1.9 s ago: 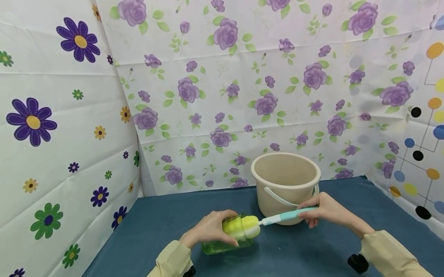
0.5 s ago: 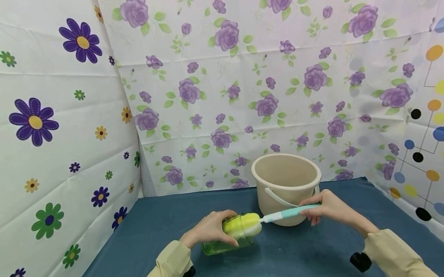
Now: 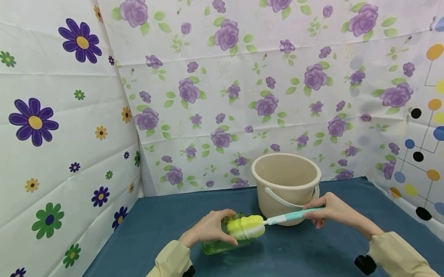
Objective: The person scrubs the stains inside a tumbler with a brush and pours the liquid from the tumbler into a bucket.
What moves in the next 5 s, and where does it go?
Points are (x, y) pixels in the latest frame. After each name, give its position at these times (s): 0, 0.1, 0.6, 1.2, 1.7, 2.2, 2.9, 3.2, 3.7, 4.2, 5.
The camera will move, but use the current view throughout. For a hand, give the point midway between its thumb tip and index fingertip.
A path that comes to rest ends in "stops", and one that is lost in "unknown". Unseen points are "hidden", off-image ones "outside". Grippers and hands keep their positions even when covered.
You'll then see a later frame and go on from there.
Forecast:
yellow sponge brush with teal handle: (275, 220) (275, 222) (272, 220) (274, 218) (278, 223) (278, 219) (302, 216) (314, 222) (320, 232) (322, 236) (326, 243)
right hand: (299, 210) (299, 212) (297, 210) (298, 209) (302, 212) (304, 210) (330, 206) (341, 213) (344, 220) (347, 228) (344, 239)

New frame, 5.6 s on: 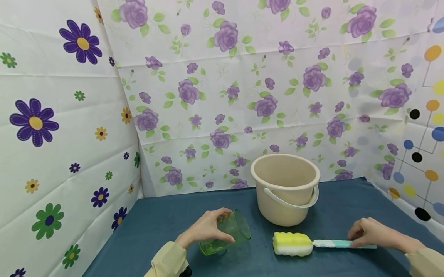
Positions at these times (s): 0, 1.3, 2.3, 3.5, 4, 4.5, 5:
green translucent tumbler: hidden (225, 234) (223, 220) (229, 175) (237, 162) (251, 153) (253, 154)
right hand: (342, 238) (312, 169) (308, 168) stops

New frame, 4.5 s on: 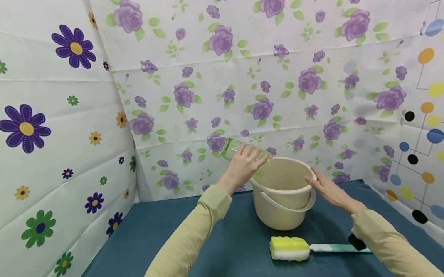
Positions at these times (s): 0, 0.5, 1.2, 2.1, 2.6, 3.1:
green translucent tumbler: (246, 156) (248, 158) (232, 169) (231, 209) (237, 224) (240, 228)
left hand: (257, 156) (259, 156) (234, 169) (225, 198) (231, 211) (232, 217)

